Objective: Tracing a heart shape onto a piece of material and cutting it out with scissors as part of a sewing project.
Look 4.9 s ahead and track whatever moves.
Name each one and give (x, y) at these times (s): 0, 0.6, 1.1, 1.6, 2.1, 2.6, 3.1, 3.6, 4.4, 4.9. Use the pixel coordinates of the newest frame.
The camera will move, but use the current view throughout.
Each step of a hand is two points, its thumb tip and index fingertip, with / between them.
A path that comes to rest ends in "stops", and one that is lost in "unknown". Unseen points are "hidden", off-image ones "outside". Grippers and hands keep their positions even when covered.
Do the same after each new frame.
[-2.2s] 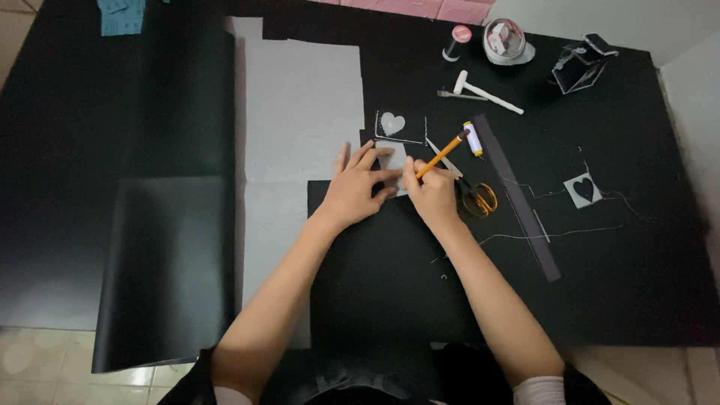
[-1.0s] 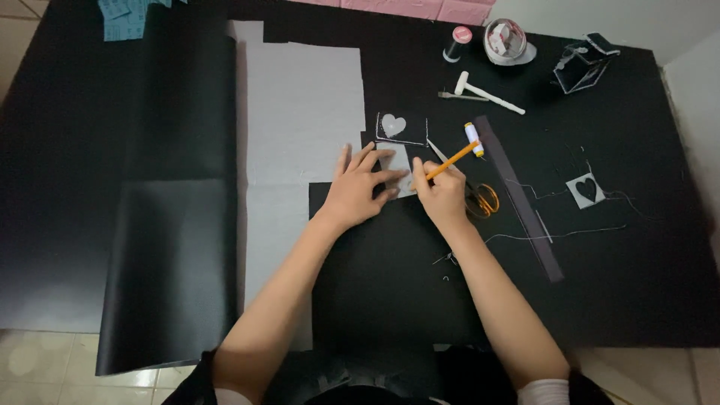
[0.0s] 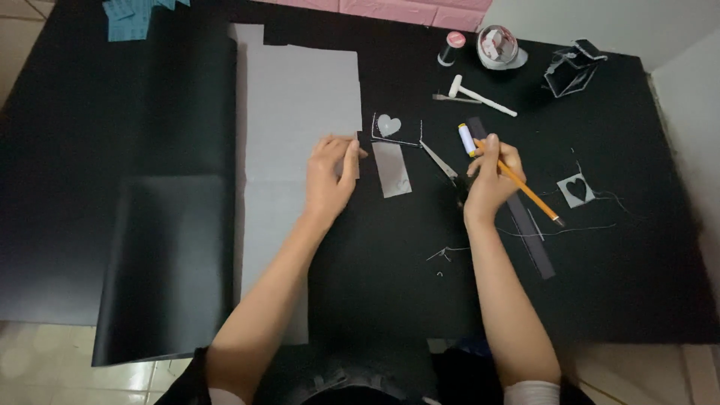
orange pencil: (518, 182) (456, 141) (443, 140) (434, 165) stops
left hand: (358, 144)/(368, 157) (393, 189)/(392, 163) (391, 192)/(389, 158) (383, 179)/(390, 160) stops
right hand: (494, 135)/(483, 144) (416, 139)/(417, 159) (414, 134)/(421, 164) (405, 156)/(409, 184) (398, 155)/(407, 184) (401, 152)/(410, 183) (407, 153)/(411, 185) (409, 153)/(416, 184) (405, 151)/(410, 181) (409, 149)/(416, 181)

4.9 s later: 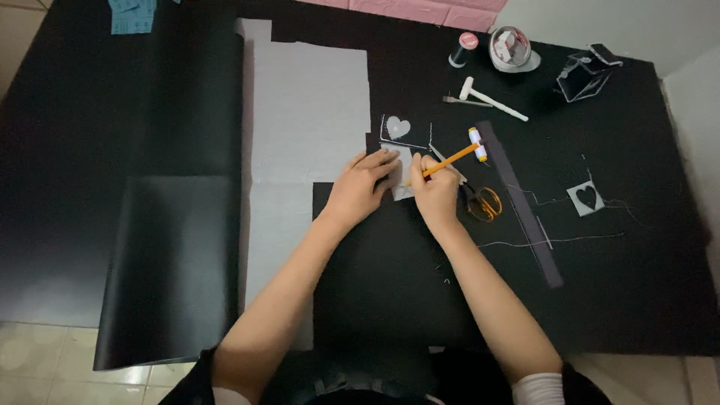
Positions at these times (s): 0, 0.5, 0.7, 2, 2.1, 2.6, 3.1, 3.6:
orange pencil: (443, 164) (444, 163) (445, 163) (442, 161) (441, 162) (445, 160) (446, 161) (486, 153)
right hand: (420, 152)/(426, 186) (414, 156)/(422, 188) (413, 156)/(420, 187) (415, 158)/(420, 187) (411, 161)/(418, 188) (418, 153)/(421, 185) (421, 152)/(422, 185) (449, 144)/(438, 172)

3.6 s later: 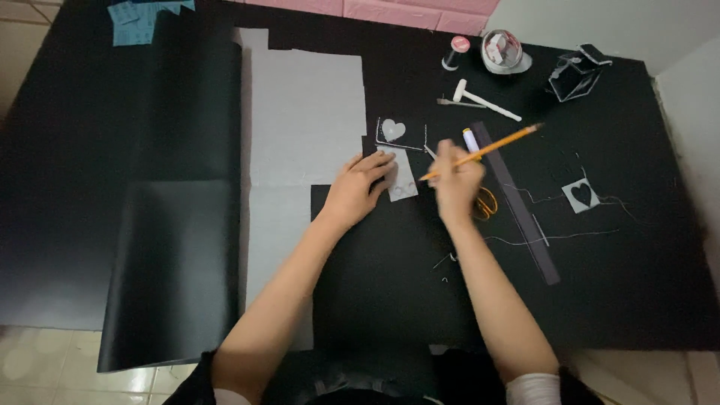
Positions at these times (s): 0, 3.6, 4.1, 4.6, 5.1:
left hand: (388, 183)/(395, 165) (35, 60)/(50, 44) (140, 198)/(152, 188) (220, 268)/(228, 263) (417, 385)/(420, 375)
right hand: (443, 145)/(433, 172) (475, 163)/(482, 164) (474, 165)/(482, 169) (476, 166)/(483, 168) (485, 163)/(491, 167)

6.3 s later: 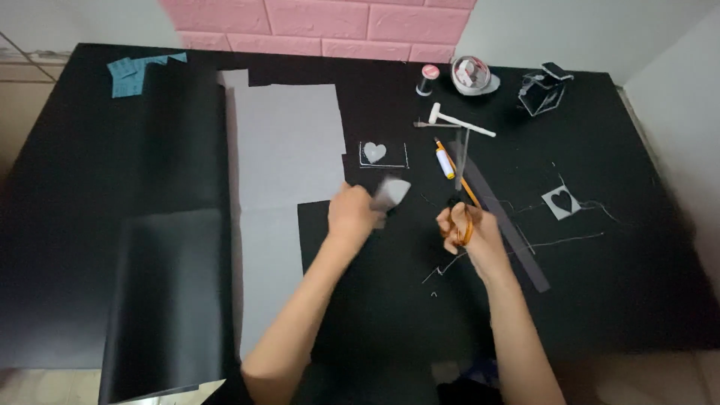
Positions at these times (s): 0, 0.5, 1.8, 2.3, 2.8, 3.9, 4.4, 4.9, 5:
orange-handled scissors: (459, 194) (436, 158) (387, 200) (387, 199) (404, 183) (388, 204) stops
small grey material piece with traced hearts: (389, 195) (393, 164) (366, 152) (367, 153) (349, 154) (345, 149) (359, 156) stops
left hand: (377, 212)/(361, 200) (382, 187)/(378, 182) (356, 164)/(355, 170) (361, 167)/(358, 173) (356, 165)/(353, 164) (337, 154)/(341, 158) (350, 164)/(351, 165) stops
right hand: (445, 198)/(441, 220) (405, 166)/(416, 175) (379, 215)/(393, 225) (381, 217)/(396, 228) (391, 200)/(401, 214) (379, 219)/(395, 231) (378, 220)/(395, 232) (377, 221)/(400, 235) (377, 222)/(400, 236)

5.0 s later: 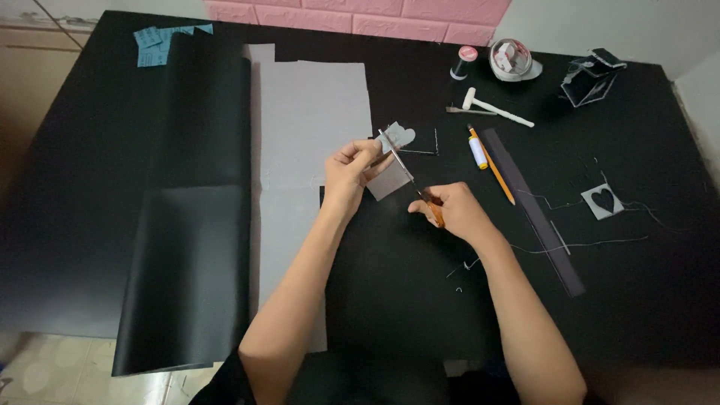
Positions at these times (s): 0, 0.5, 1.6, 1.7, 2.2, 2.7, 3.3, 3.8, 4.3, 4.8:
small grey material piece with traced hearts: (389, 138) (388, 145) (391, 140) (395, 142) (400, 145) (402, 145) (401, 143) (397, 140) (390, 140) (383, 141)
left hand: (381, 142)/(382, 146) (384, 145)/(385, 147) (388, 142)/(391, 142) (390, 145)/(394, 144) (396, 150)/(399, 144) (402, 153)/(403, 149) (401, 153)/(402, 153) (395, 148)/(396, 146) (385, 143)/(386, 144) (378, 143)/(378, 142)
right hand: (406, 207)/(430, 224) (414, 209)/(430, 221) (407, 188)/(415, 209) (402, 191)/(412, 213) (400, 197)/(415, 210) (401, 193)/(415, 210) (404, 193)/(415, 211) (405, 195)/(417, 212) (403, 199)/(418, 215) (404, 207)/(413, 215)

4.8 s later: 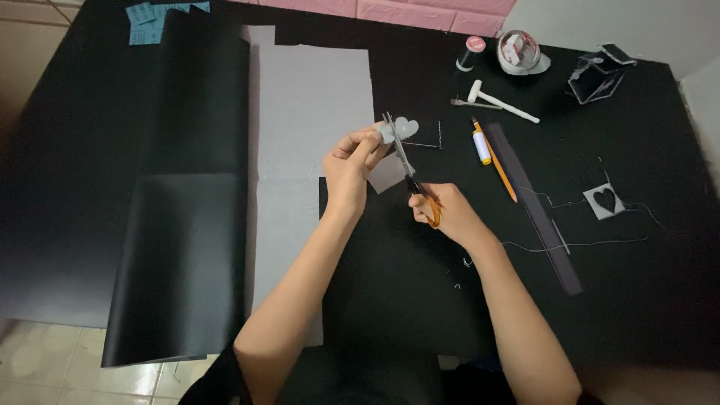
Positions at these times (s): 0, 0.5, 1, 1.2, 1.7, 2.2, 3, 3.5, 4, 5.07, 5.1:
small grey material piece with traced hearts: (387, 133) (383, 136) (388, 128) (398, 132) (402, 136) (400, 137) stops
left hand: (381, 135)/(382, 134) (379, 131)/(380, 131) (389, 134)/(391, 134) (398, 140)/(396, 138) (402, 143)/(402, 140) (400, 143)/(399, 139) (395, 144)/(393, 143) (404, 149)/(403, 151) (392, 143)/(395, 154) (387, 139)/(392, 151) (386, 138)/(392, 150)

